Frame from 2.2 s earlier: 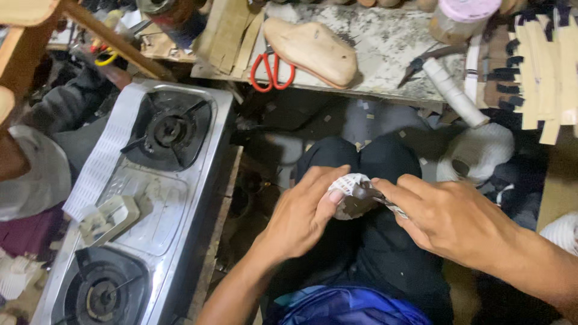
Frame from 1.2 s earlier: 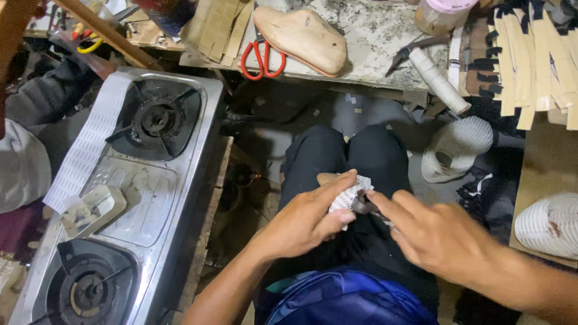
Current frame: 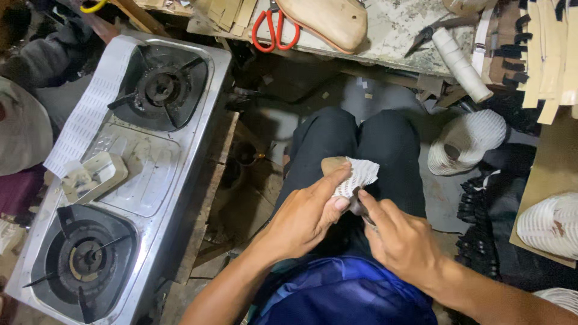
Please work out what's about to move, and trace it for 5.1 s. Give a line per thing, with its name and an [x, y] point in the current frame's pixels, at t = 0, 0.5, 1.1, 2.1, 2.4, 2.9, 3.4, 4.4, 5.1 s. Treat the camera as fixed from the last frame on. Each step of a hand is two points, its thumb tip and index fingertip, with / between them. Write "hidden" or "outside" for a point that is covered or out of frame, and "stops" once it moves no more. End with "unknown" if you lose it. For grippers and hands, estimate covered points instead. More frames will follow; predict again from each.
pincers with white wrapped handles: [363, 211] [380, 232] [364, 220] [361, 223] [359, 228] [351, 246] [348, 228] [365, 221] [350, 229]
left hand: [342, 200]/[348, 168] [346, 223]/[349, 188] [335, 213]/[344, 175] [329, 214]/[335, 179] [336, 219]/[343, 186] [323, 224]/[331, 195] [324, 215]/[330, 192] [308, 190]/[312, 164] [348, 139]/[343, 139]
right hand: [370, 227]/[364, 190] [387, 246]/[367, 228] [374, 240]/[361, 210] [359, 236]/[345, 219] [367, 246]/[365, 231] [359, 256]/[339, 249] [352, 245]/[354, 240] [346, 220]/[343, 217] [397, 178]/[402, 163]

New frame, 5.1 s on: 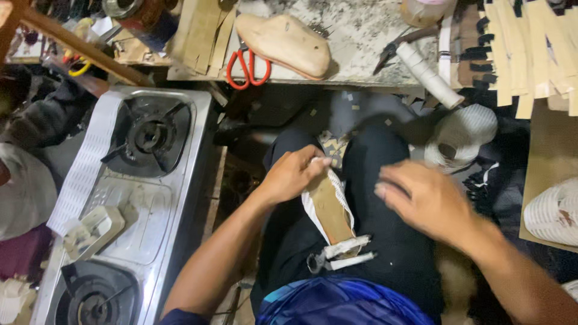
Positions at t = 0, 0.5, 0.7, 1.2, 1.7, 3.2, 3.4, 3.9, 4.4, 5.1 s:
shoe last with white woven upper: [328, 206] [345, 200] [343, 200] [344, 201] [344, 197] [349, 199] stops
hammer with white wrapped handle: [422, 69] [417, 65] [517, 127] [443, 223] [389, 187] [472, 216] [394, 173] [390, 181] [391, 186] [385, 175]
left hand: [330, 162]/[326, 161] [358, 141]/[361, 145] [355, 143]/[359, 147] [356, 150]/[360, 154] [328, 127]/[360, 149] [326, 146]/[358, 147] [334, 149]/[359, 150] [349, 169]/[353, 153] [350, 169]/[352, 151] [331, 138]/[365, 145]
right hand: [384, 194]/[387, 178] [414, 78]/[417, 53] [462, 145]/[471, 131] [406, 210]/[406, 205] [388, 216]/[395, 205] [409, 220]/[409, 189] [382, 191]/[390, 168] [384, 202]/[384, 177] [392, 209]/[394, 201] [380, 194]/[384, 177]

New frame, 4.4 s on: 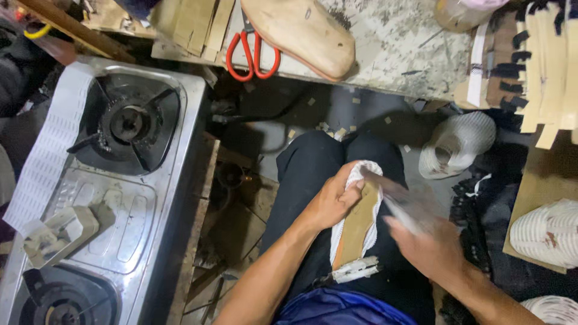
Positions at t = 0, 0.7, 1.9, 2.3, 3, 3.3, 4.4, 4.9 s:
shoe last with white woven upper: [358, 220] [354, 217] [352, 218] [355, 221] [354, 222] [356, 224] [336, 191] [358, 227]
pincers with white wrapped handles: [351, 272] [351, 272] [351, 272] [351, 272] [351, 272] [351, 272] [344, 292] [411, 317]
hammer with white wrapped handle: [403, 209] [398, 197] [394, 196] [403, 194] [413, 195] [447, 93] [442, 103] [442, 103]
left hand: [358, 184]/[361, 163] [339, 146]/[374, 156] [342, 149]/[373, 159] [346, 151]/[374, 157] [354, 159]/[371, 156] [356, 156]/[377, 154] [323, 157]/[316, 134] [291, 227]/[301, 184]
right hand: [400, 233]/[401, 223] [389, 215]/[394, 197] [390, 219]/[400, 190] [407, 219]/[425, 207] [412, 212]/[422, 197] [438, 118]/[459, 87] outside/[330, 306] [422, 259]/[417, 206]

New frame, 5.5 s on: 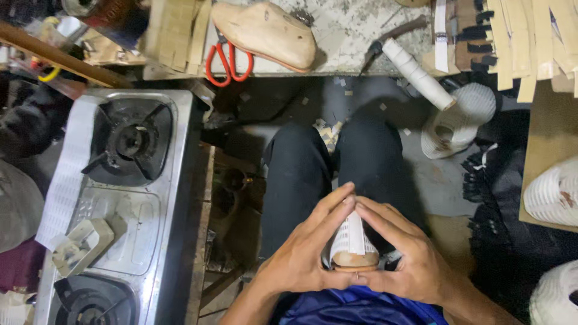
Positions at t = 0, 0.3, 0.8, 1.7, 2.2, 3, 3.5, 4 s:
shoe last with white woven upper: [352, 239] [364, 241] [366, 250] [358, 221] [346, 207] [358, 224] [368, 226] [384, 222]
pincers with white wrapped handles: [391, 263] [391, 263] [391, 263] [391, 263] [402, 281] [502, 288] [424, 251] [440, 257]
left hand: [360, 280]/[352, 198] [365, 268]/[363, 208] [361, 294]/[340, 240] [353, 251]/[353, 205] [350, 198]/[343, 153] [363, 222]/[358, 173] [373, 232]/[372, 181] [384, 245]/[388, 193]
right hand: [359, 276]/[361, 203] [373, 271]/[371, 216] [376, 282]/[373, 209] [361, 248]/[370, 184] [409, 306]/[405, 266] [472, 293]/[439, 204] [419, 256]/[400, 253] [440, 265]/[422, 264]

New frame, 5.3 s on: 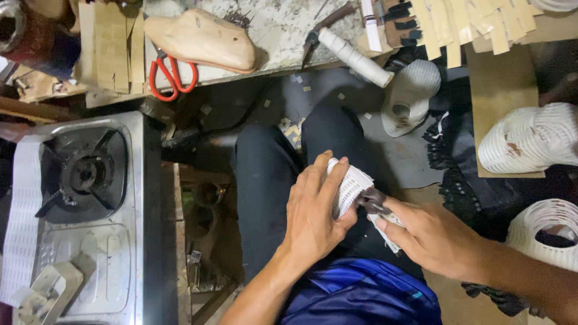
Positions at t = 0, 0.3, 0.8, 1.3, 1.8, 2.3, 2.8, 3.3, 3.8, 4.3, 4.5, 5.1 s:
shoe last with white woven upper: [349, 189] [361, 190] [338, 209] [347, 232] [307, 142] [298, 140] [301, 137] [306, 136] [306, 135] [303, 131] [304, 132] [294, 139]
pincers with white wrapped handles: [381, 215] [395, 205] [369, 228] [391, 268] [363, 186] [308, 179] [303, 180] [311, 171] [326, 152] [316, 143] [326, 146] [302, 194]
left hand: [348, 211]/[343, 160] [357, 215]/[356, 161] [345, 236]/[302, 177] [348, 259]/[309, 219] [287, 183]/[279, 149] [280, 186]/[278, 157] [280, 191]/[288, 155] [296, 163]/[299, 136] [300, 155]/[302, 125] [298, 153]/[296, 120] [299, 154]/[296, 121] [272, 188]/[268, 161]
right hand: [379, 226]/[369, 200] [401, 226]/[388, 195] [382, 245]/[376, 217] [391, 273]/[389, 253] [360, 191]/[355, 186] [320, 193]/[309, 170] [320, 197]/[307, 166] [331, 186]/[323, 162] [342, 169]/[335, 147] [324, 157]/[333, 153] [327, 152]/[334, 145] [310, 204]/[299, 196]

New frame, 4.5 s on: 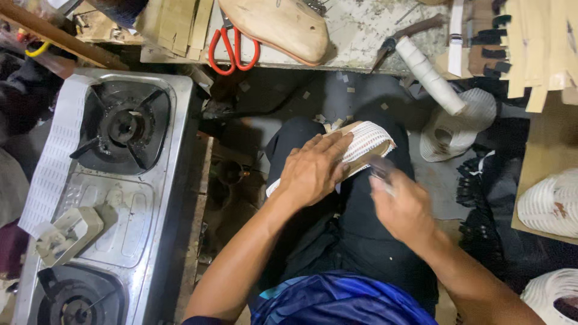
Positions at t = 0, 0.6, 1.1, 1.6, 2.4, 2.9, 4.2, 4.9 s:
shoe last with white woven upper: [354, 150] [344, 156] [343, 159] [347, 157] [341, 156] [344, 151] [350, 155] [336, 175]
pincers with white wrapped handles: [382, 176] [336, 211] [341, 203] [337, 205] [359, 182] [349, 180] [340, 224] [344, 215]
left hand: [343, 171]/[348, 137] [308, 199]/[311, 171] [311, 194]/[317, 169] [326, 186]/[335, 159] [314, 187]/[326, 146] [312, 190]/[326, 144] [375, 153]/[386, 111] [300, 205]/[302, 182]
right hand: [376, 179]/[383, 173] [339, 222]/[328, 209] [346, 216]/[340, 191] [350, 220]/[344, 197] [356, 193]/[362, 190] [353, 194]/[361, 191] [340, 234]/[344, 237] [344, 222]/[334, 210]

